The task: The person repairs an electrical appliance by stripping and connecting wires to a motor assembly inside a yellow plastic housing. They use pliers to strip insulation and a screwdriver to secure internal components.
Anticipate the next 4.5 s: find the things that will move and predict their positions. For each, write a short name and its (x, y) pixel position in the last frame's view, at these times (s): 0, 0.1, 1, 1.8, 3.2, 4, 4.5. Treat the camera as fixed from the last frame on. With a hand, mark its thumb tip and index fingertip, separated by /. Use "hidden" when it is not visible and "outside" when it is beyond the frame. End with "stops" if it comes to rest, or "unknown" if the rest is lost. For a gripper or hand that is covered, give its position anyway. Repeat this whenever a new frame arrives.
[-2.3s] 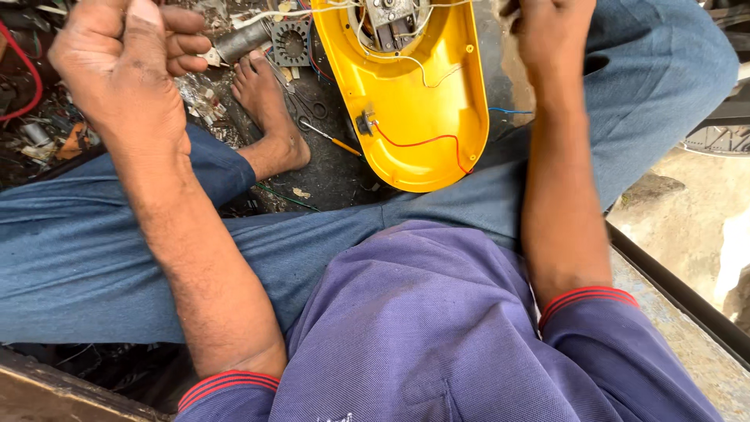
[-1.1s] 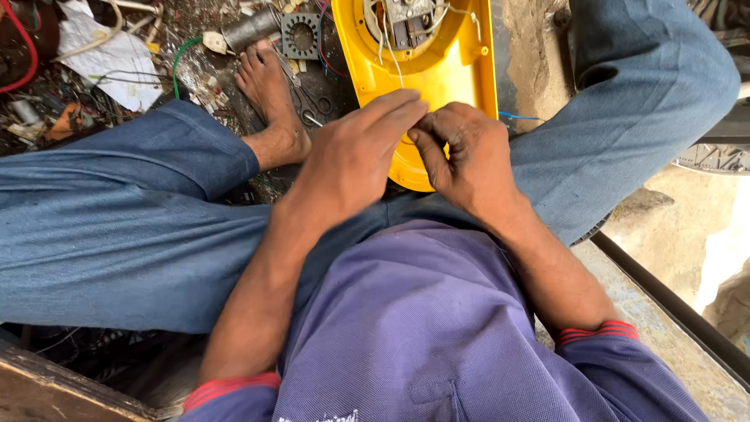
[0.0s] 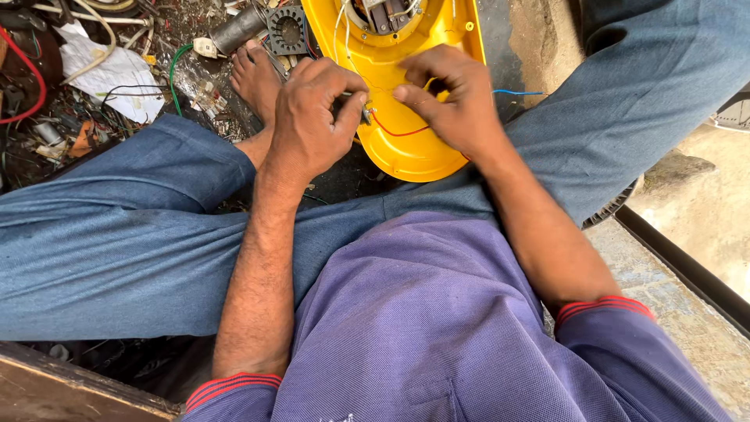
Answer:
yellow plastic motor housing: (401, 68) (401, 68) (401, 68) (417, 65) (416, 70) stops
left hand: (359, 94)/(356, 90) (363, 99)/(362, 89) (366, 98)/(363, 90) (357, 82)/(351, 83) (353, 78)/(354, 82) (350, 75)/(342, 75) (338, 80)/(328, 67)
right hand: (405, 92)/(409, 74) (394, 94)/(399, 90) (381, 105)/(389, 103) (380, 104)/(377, 100) (379, 111)/(374, 106) (377, 110)/(376, 104) (379, 107)/(381, 105)

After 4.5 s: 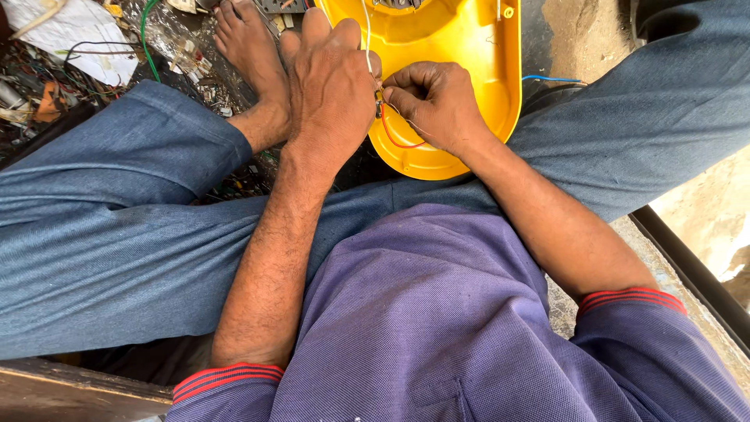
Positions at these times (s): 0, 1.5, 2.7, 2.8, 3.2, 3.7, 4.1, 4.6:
yellow plastic motor housing: (431, 53) (439, 58) (447, 62) (447, 54) stops
left hand: (345, 58)/(334, 42) (364, 77)/(363, 73) (372, 78)/(372, 81) (373, 74)/(373, 75) (376, 77)/(376, 77) (384, 75)/(383, 77) (384, 89)/(386, 88) (390, 93)/(389, 87)
right hand: (389, 92)/(391, 88) (395, 90)/(396, 92) (404, 88)/(405, 82) (401, 93)/(399, 81) (399, 90)/(402, 84) (402, 97)/(409, 94) (422, 102)/(421, 95) (404, 109)/(409, 104)

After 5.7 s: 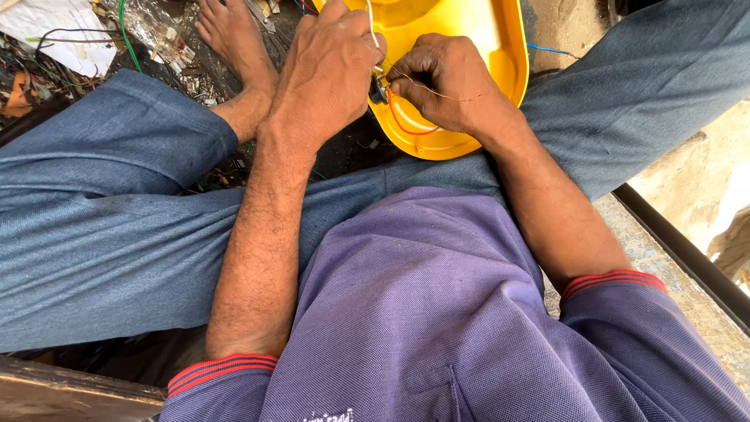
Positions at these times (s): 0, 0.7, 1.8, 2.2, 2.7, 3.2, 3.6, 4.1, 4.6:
yellow plastic motor housing: (438, 32) (428, 40) (424, 32) (422, 36) (421, 35) (416, 34) (415, 36) (413, 41) (394, 43)
left hand: (365, 55)/(371, 48) (359, 56)/(362, 61) (362, 57)/(362, 54) (363, 62)/(364, 59) (355, 59)/(353, 60) (356, 66)/(354, 61) (355, 66)/(354, 62) (356, 67)/(354, 68) (292, 58)/(292, 34)
right hand: (394, 90)/(394, 80) (387, 78)/(391, 73) (389, 81)/(391, 76) (382, 60)/(389, 53) (385, 77)/(389, 69) (386, 91)/(382, 84) (379, 71)/(380, 68) (374, 70)/(384, 62) (421, 47)/(424, 3)

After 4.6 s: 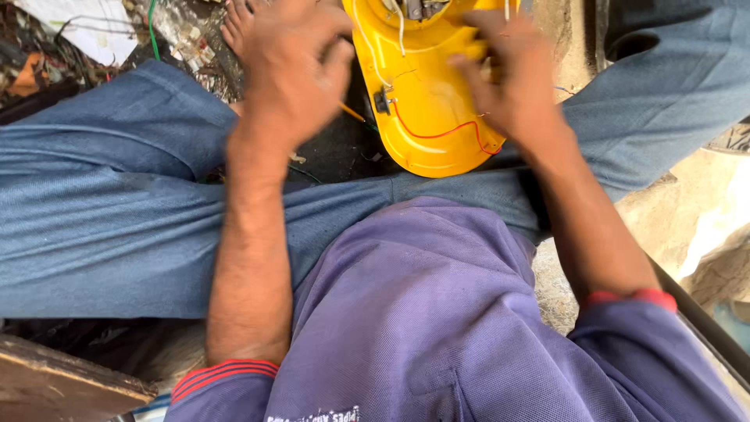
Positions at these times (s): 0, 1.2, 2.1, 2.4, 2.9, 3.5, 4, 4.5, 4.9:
yellow plastic motor housing: (434, 59) (434, 59) (456, 62) (458, 58) (464, 58) (462, 56) (465, 52) (435, 40) (435, 40)
grey metal scissors: hidden hidden (513, 121) (472, 152) (454, 132) (444, 115) (451, 119) hidden hidden
left hand: (342, 54)/(348, 32) (352, 83)/(312, 45) (417, 57)/(409, 46) (426, 33)/(425, 33) (421, 47)/(425, 51) (430, 58)/(430, 55) (448, 53)/(450, 41) (353, 63)/(354, 58) (364, 47)/(360, 51)
right hand: (457, 64)/(468, 24) (464, 115)/(463, 103) (520, 164)/(518, 116) (492, 192)/(469, 166) (463, 162)/(449, 145) (436, 144)/(431, 124) (447, 149)/(445, 121) (528, 35)/(540, 19) (496, 4)/outside

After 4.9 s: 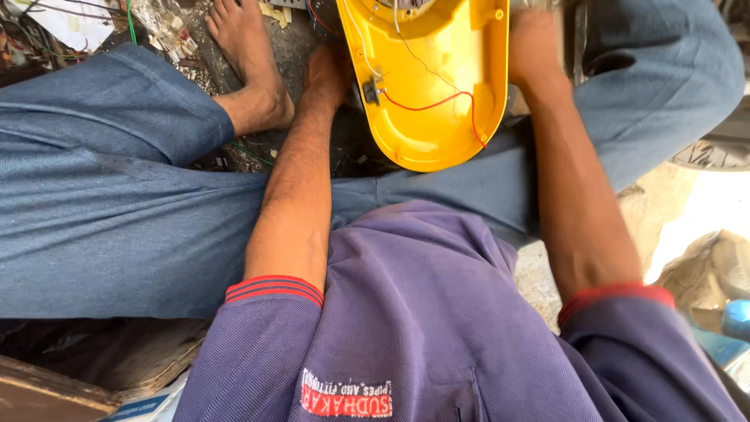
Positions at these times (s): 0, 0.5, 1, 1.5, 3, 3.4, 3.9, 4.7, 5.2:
yellow plastic motor housing: (429, 56) (429, 56) (443, 49) (446, 51) (443, 53) (443, 55) (436, 61) (442, 52) (443, 51)
white wire with stripped end: (361, 45) (381, 35) (381, 42) (383, 41) (382, 44) (382, 46) (376, 51) (380, 46) (381, 44)
left hand: (355, 51)/(350, 54) (334, 63)/(337, 61) (377, 92)/(384, 63) (381, 94)/(380, 72) (378, 93)/(377, 71) (381, 92)/(379, 71) (382, 89)/(372, 79) (380, 95)/(374, 73) (382, 95)/(375, 77)
right hand: (492, 25)/(494, 14) (409, 71)/(404, 52) (410, 66)/(411, 52) (410, 67)/(411, 61) (415, 82)/(410, 62) (399, 65)/(407, 73) (395, 81)/(397, 95) (401, 78)/(399, 70) (395, 71)/(403, 72)

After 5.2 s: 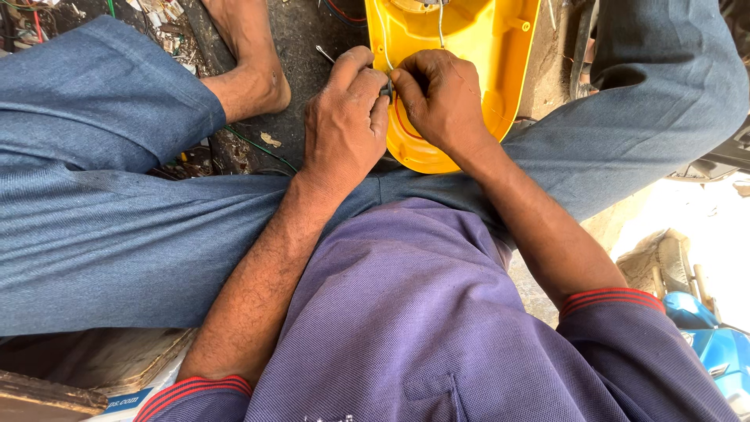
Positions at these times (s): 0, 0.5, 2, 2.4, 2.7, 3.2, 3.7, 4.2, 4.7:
yellow plastic motor housing: (450, 54) (447, 53) (447, 65) (489, 70) (476, 66) (449, 69) (451, 69) (499, 81) (499, 81)
white wire with stripped end: (384, 41) (381, 35) (383, 46) (410, 49) stops
white wire with long bare copper strand: (441, 26) (441, 26) (441, 26) (441, 26) (441, 26) (441, 26) (441, 26) (441, 26) (435, 57)
left hand: (385, 98)/(379, 79) (386, 102)/(381, 81) (384, 103)/(379, 79) (355, 120)/(362, 78) (454, 122)/(489, 86) (484, 112)/(525, 69) (472, 124)/(512, 77) (427, 56)/outside (417, 122)/(405, 104)
right hand: (398, 71)/(406, 73) (399, 66)/(404, 82) (397, 75)/(403, 82) (534, 71)/(546, 57) (511, 49)/(515, 39) (495, 49)/(497, 45) (508, 58)/(519, 38) (495, 132)/(516, 117) (629, 35)/(687, 17)

